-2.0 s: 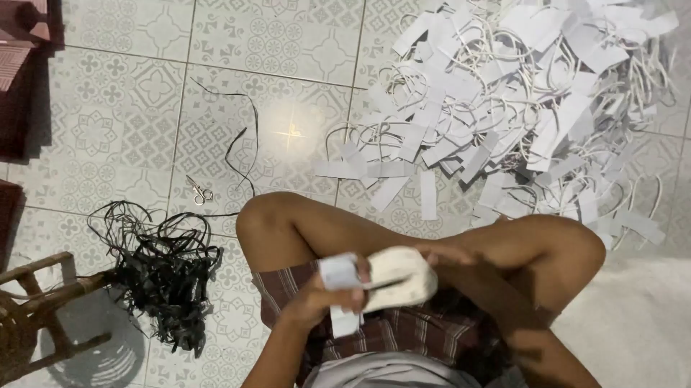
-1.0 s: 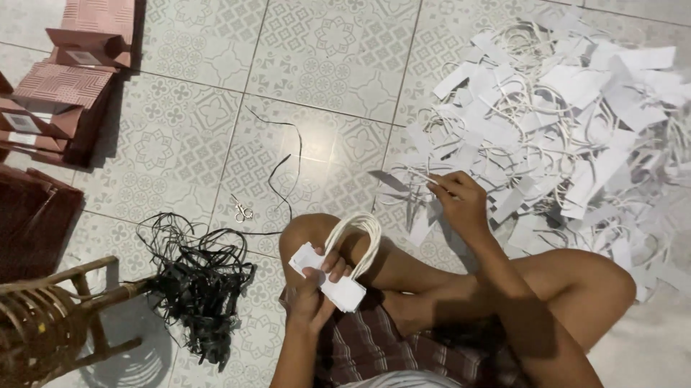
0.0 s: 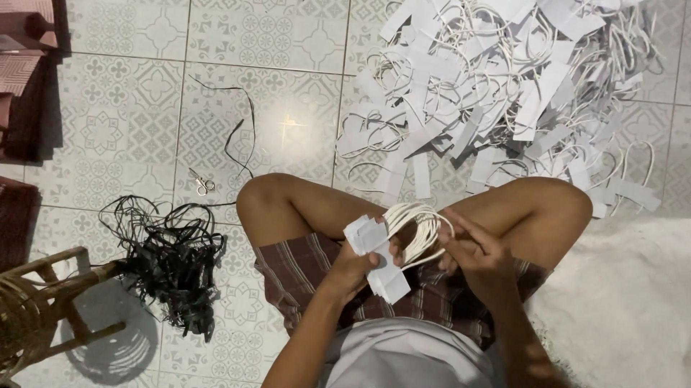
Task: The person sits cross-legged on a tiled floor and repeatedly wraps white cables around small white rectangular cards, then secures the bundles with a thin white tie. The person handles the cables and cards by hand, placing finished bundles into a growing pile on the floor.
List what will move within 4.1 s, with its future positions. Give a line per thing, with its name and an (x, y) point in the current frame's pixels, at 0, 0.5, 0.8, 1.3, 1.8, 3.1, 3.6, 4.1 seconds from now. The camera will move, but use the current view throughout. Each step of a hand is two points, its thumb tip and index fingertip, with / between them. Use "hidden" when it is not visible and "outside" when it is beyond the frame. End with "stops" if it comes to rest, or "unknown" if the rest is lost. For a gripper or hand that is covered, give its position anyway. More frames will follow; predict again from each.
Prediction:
bundle of white cord handles with cards: (393, 248) (390, 234) (387, 237) (390, 245) (390, 241) (386, 282) (391, 313) (391, 328)
left hand: (376, 254)/(395, 238) (353, 222)/(362, 205) (349, 224)/(357, 200) (374, 240)/(380, 227) (422, 277)/(398, 244) (364, 269)/(372, 236) (370, 303)/(386, 269) (377, 325)/(391, 306)
right hand: (444, 239)/(449, 212) (405, 306)/(394, 266) (400, 276)/(396, 276) (398, 292)/(401, 287) (431, 346)/(418, 295) (456, 290)/(421, 228) (487, 323)/(421, 262) (469, 324)/(447, 313)

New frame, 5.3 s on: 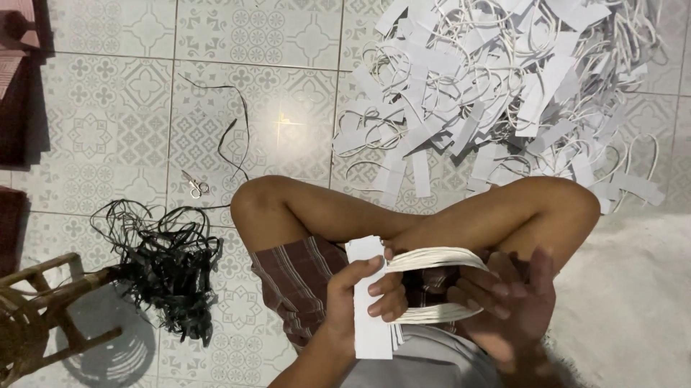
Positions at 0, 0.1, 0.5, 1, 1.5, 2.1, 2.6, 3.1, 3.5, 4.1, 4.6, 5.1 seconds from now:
bundle of white cord handles with cards: (407, 291) (409, 289) (415, 290) (399, 296) (401, 316) (395, 282) (380, 257) (408, 277) (428, 272) (435, 282) (379, 266) (341, 244)
left hand: (381, 262)/(387, 258) (384, 260)/(389, 254) (386, 261)/(390, 256) (391, 279)/(394, 275) (394, 309)/(398, 297) (332, 279)/(374, 257) (341, 261)/(361, 239) (415, 333)/(411, 300) (430, 314)/(442, 297) (455, 330)/(451, 313) (356, 257)/(353, 246) (313, 232)/(317, 236)
right hand: (539, 246)/(516, 292) (537, 247)/(516, 292) (577, 259)/(539, 303) (505, 238)/(447, 259) (482, 263)/(434, 280) (459, 258)/(442, 232) (392, 299)/(396, 290) (441, 266)/(419, 225) (412, 216)/(411, 214) (416, 227)/(421, 219) (427, 250)/(416, 217) (394, 189)/(390, 182)

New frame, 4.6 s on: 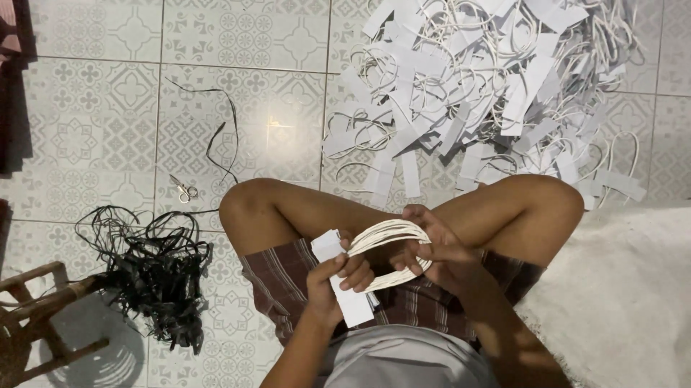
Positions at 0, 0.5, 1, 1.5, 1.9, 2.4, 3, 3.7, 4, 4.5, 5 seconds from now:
bundle of white cord handles with cards: (369, 267) (331, 247) (302, 238) (311, 210) (371, 217) (357, 236) (363, 229) (375, 235) (390, 238) (392, 217) (397, 213)
white cord handle with card: (371, 175) (371, 175) (363, 182) (402, 174) (392, 213) hidden hidden hidden hidden hidden hidden
left hand: (346, 259)/(343, 249) (303, 235)/(306, 239) (256, 248)/(279, 226) (339, 231)/(316, 213) (417, 283)/(380, 226) (344, 222)/(329, 199) (399, 259)/(355, 202) (401, 273)/(376, 216) (407, 276)/(391, 218) (406, 253)/(395, 190) (417, 244)/(400, 181)
right hand: (416, 250)/(404, 218) (383, 191)/(379, 184) (368, 177)/(366, 167) (418, 173)/(421, 165) (398, 226)/(397, 214) (375, 295)/(375, 266) (387, 303)/(400, 235) (380, 275)/(376, 247) (381, 278)/(379, 251) (386, 253)/(380, 224) (391, 243)/(388, 214)

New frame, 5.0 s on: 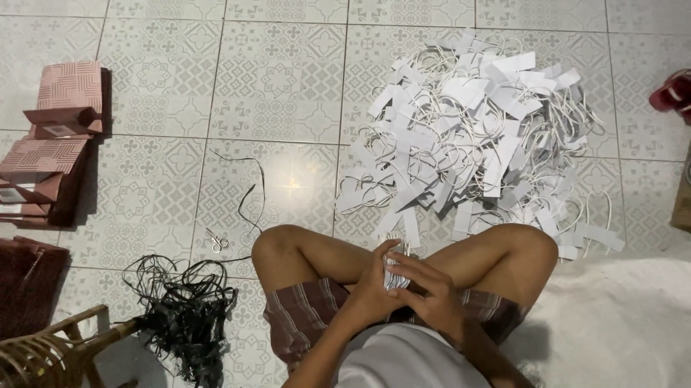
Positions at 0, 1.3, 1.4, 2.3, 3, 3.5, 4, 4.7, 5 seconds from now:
bundle of white cord handles with cards: (396, 266) (305, 266) (307, 262) (379, 259) (365, 257) (372, 271) (376, 284) (381, 292) (378, 294)
white cord handle with card: hidden (364, 212) (367, 211) (407, 262) (389, 273) (385, 290) (385, 277) hidden hidden
left hand: (413, 291)/(399, 241) (302, 253)/(297, 243) (308, 247)/(307, 250) (398, 273)/(369, 227) (369, 264)/(353, 229) (364, 260)/(361, 242) (375, 278)/(375, 248) (374, 284)/(378, 269) (372, 287)/(377, 268)
right hand: (392, 290)/(389, 266) (371, 200)/(375, 200) (381, 201)/(381, 199) (436, 252)/(440, 241) (410, 272)/(407, 248) (427, 313)/(419, 267) (413, 276)/(418, 260) (432, 285)/(429, 257) (432, 286)/(431, 261)

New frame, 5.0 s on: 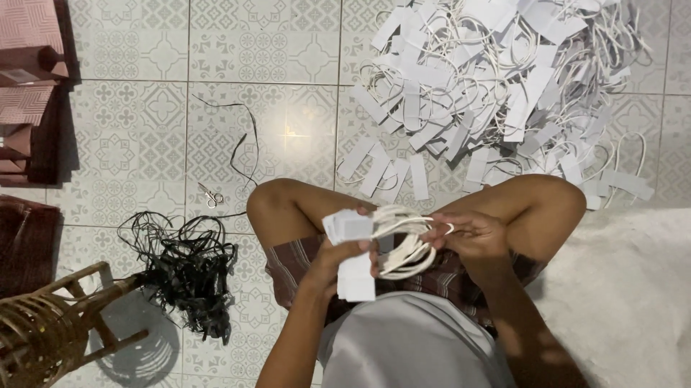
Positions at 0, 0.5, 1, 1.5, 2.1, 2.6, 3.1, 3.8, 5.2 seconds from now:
bundle of white cord handles with cards: (378, 249) (377, 243) (383, 251) (404, 252) (420, 246) (446, 256) (449, 248) (428, 212) (390, 211)
left hand: (370, 243)/(377, 221) (369, 251)/(380, 218) (380, 279)/(381, 241) (403, 307)/(407, 234) (432, 318)/(436, 283) (449, 305)/(445, 285) (448, 299)/(447, 277) (442, 264)/(437, 244) (419, 250)/(403, 229)
right hand: (437, 239)/(438, 212) (427, 235)/(433, 212) (417, 238)/(424, 204) (412, 222)/(406, 216) (406, 207)/(409, 204) (405, 195)/(434, 203) (433, 169)/(459, 202) (420, 162)/(436, 181) (391, 240)/(394, 203)

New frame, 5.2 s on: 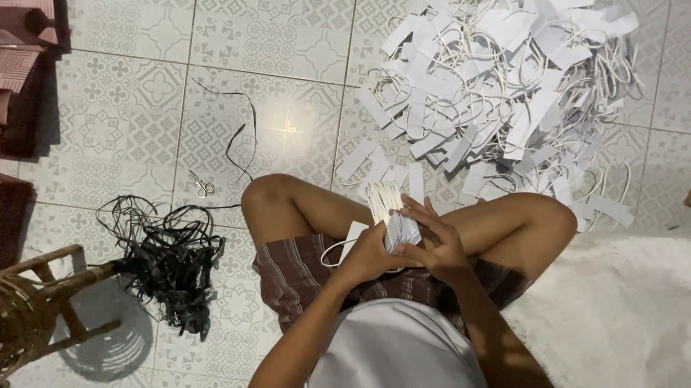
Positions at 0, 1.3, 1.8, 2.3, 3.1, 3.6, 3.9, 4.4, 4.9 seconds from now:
bundle of white cord handles with cards: (394, 219) (405, 258) (408, 267) (393, 256) (391, 247) (391, 226) (405, 229) (425, 249) (443, 256)
left hand: (422, 261)/(405, 237) (425, 272)/(425, 257) (419, 279)/(420, 254) (373, 260)/(384, 253) (364, 233)/(377, 238) (372, 212)/(380, 216) (393, 219)/(393, 226) (442, 291)/(431, 278) (458, 309)/(434, 277)
right hand: (392, 248)/(399, 211) (391, 243)/(397, 237) (404, 223)/(409, 250) (432, 232)/(419, 214) (443, 207)/(432, 218) (433, 180)/(427, 194) (454, 176)/(437, 186) (422, 216)/(431, 217) (429, 201)/(437, 213)

